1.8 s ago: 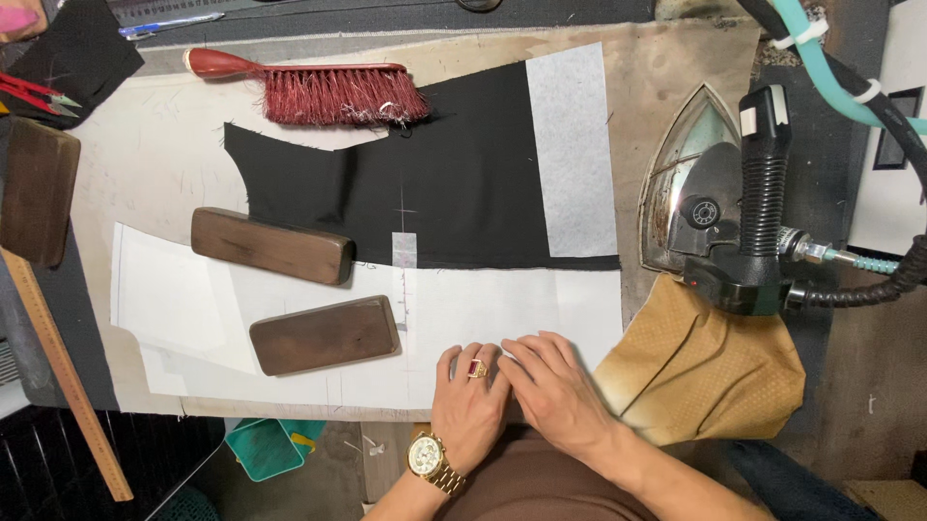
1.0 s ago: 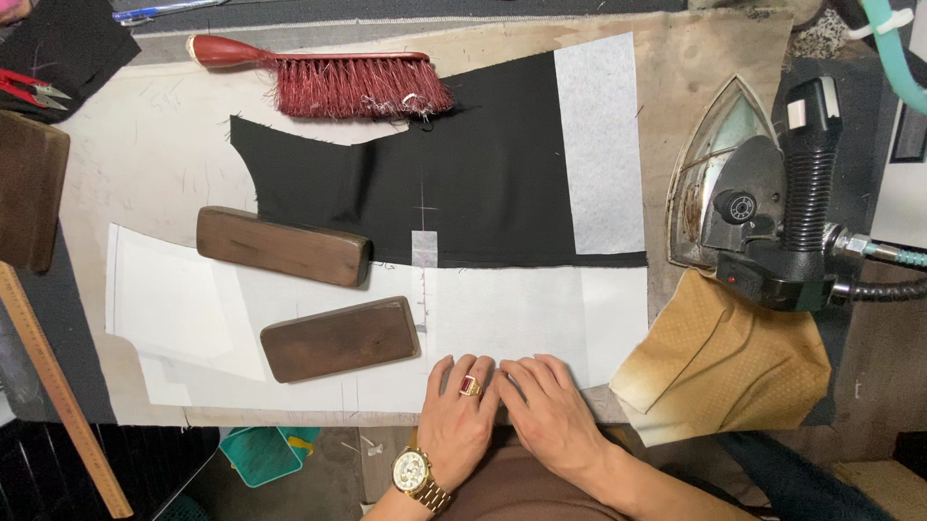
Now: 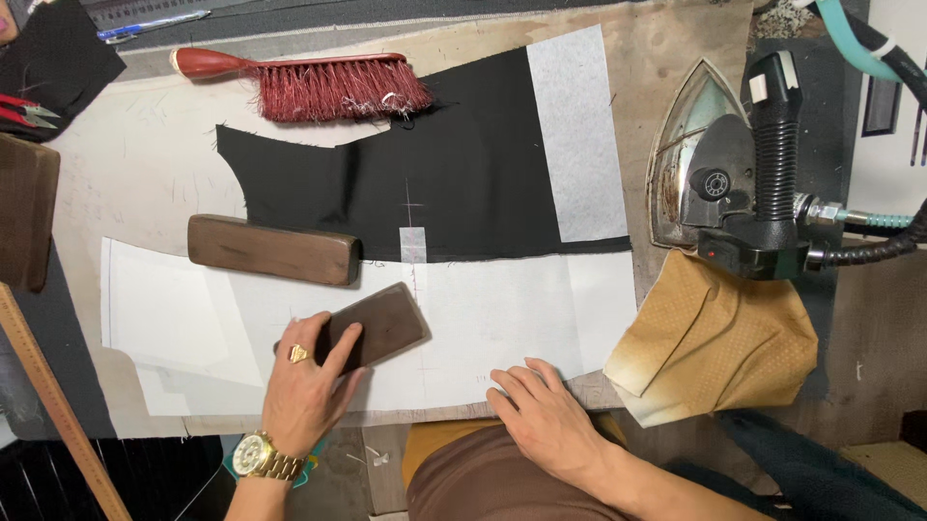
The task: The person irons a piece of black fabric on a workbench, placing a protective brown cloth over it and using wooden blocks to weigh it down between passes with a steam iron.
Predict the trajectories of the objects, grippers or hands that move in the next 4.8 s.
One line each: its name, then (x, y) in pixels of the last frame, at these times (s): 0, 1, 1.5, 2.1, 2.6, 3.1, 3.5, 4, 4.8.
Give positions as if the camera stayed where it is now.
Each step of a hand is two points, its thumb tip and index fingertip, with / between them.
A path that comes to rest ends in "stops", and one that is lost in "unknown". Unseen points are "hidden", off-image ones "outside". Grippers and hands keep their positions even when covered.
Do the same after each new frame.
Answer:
wide dark wooden block: (359, 331) (504, 373) stops
long narrow wooden block: (274, 249) (274, 249) (274, 249) (274, 249) (274, 249) (274, 249) (274, 249) (277, 242) (485, 194)
left hand: (360, 365)/(355, 326) (257, 281)/(266, 222) (262, 150)/(263, 94) (238, 188)/(251, 165) (448, 150)/(463, 135) (442, 119)/(453, 117) (449, 111)/(462, 104) (331, 271)/(332, 203) (456, 211)/(472, 173)
right hand: (517, 403)/(495, 393) (462, 215)/(449, 203) (393, 124)/(401, 124) outside (495, 116)/(480, 101) (472, 129)/(460, 137) (484, 123)/(469, 127) (493, 105)/(477, 110) (478, 95)/(476, 106)

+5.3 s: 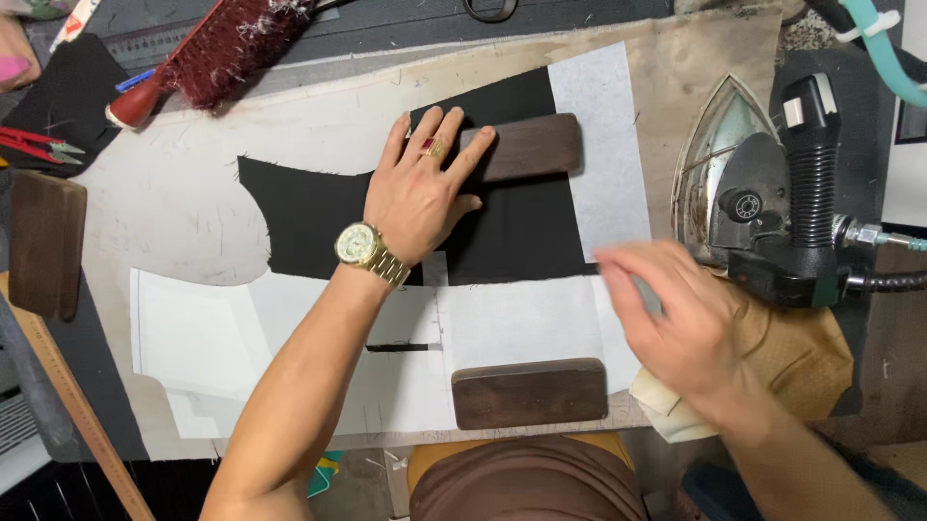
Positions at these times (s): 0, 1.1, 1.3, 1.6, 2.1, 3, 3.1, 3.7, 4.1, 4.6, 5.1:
long narrow wooden block: (507, 151) (477, 149) stops
flat dark wooden block: (45, 245) (45, 245) (45, 245) (45, 245) (45, 245) (45, 245) (45, 245) (45, 245) (56, 238) (315, 309) (312, 305)
scorched brown pressing cloth: (768, 362) (581, 476) (533, 466) (480, 435) (512, 303) (486, 276) stops
steam iron: (760, 195) (760, 195) (760, 195) (760, 195) (760, 195) (702, 256) (597, 282) (518, 303) (495, 303) (497, 298) (460, 313)
left hand: (473, 196)/(484, 132) (491, 471)/(554, 452) (512, 474)/(524, 417) (400, 403)/(409, 393) (344, 288)/(339, 272) (417, 373)/(411, 349) (412, 371)/(410, 348) (313, 345)/(294, 319) (95, 263)/(20, 234) (317, 340)/(294, 304) (331, 334)/(319, 302)
right hand: (606, 278)/(602, 255) (601, 450)/(596, 402) (553, 444)/(543, 431) (573, 456)/(571, 450) (704, 243)/(728, 229) (706, 243)/(720, 246) (633, 276)/(602, 278) (494, 343)/(537, 305) (472, 339)/(505, 297) (472, 335)/(508, 296) (417, 346)/(457, 310)

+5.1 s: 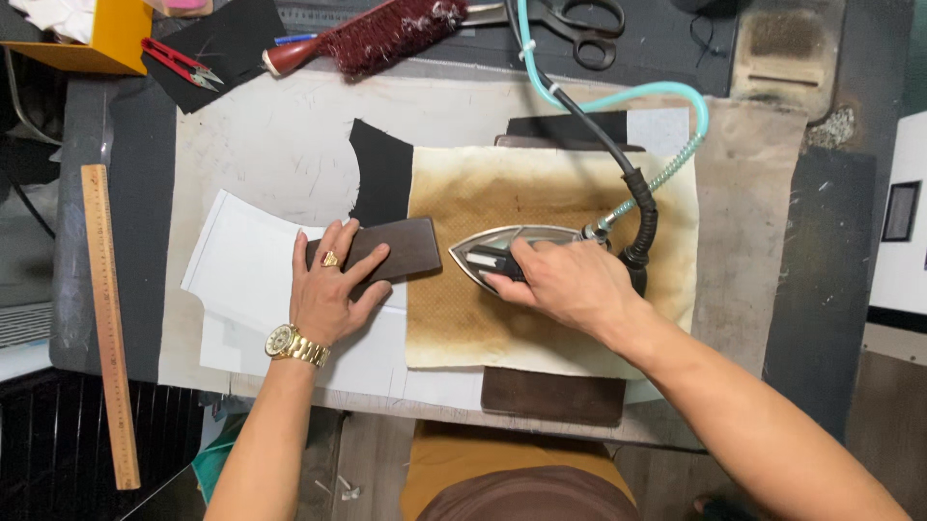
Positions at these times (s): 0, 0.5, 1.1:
right hand: (492, 284)/(528, 265) (514, 282)/(555, 268) (503, 297)/(543, 275)

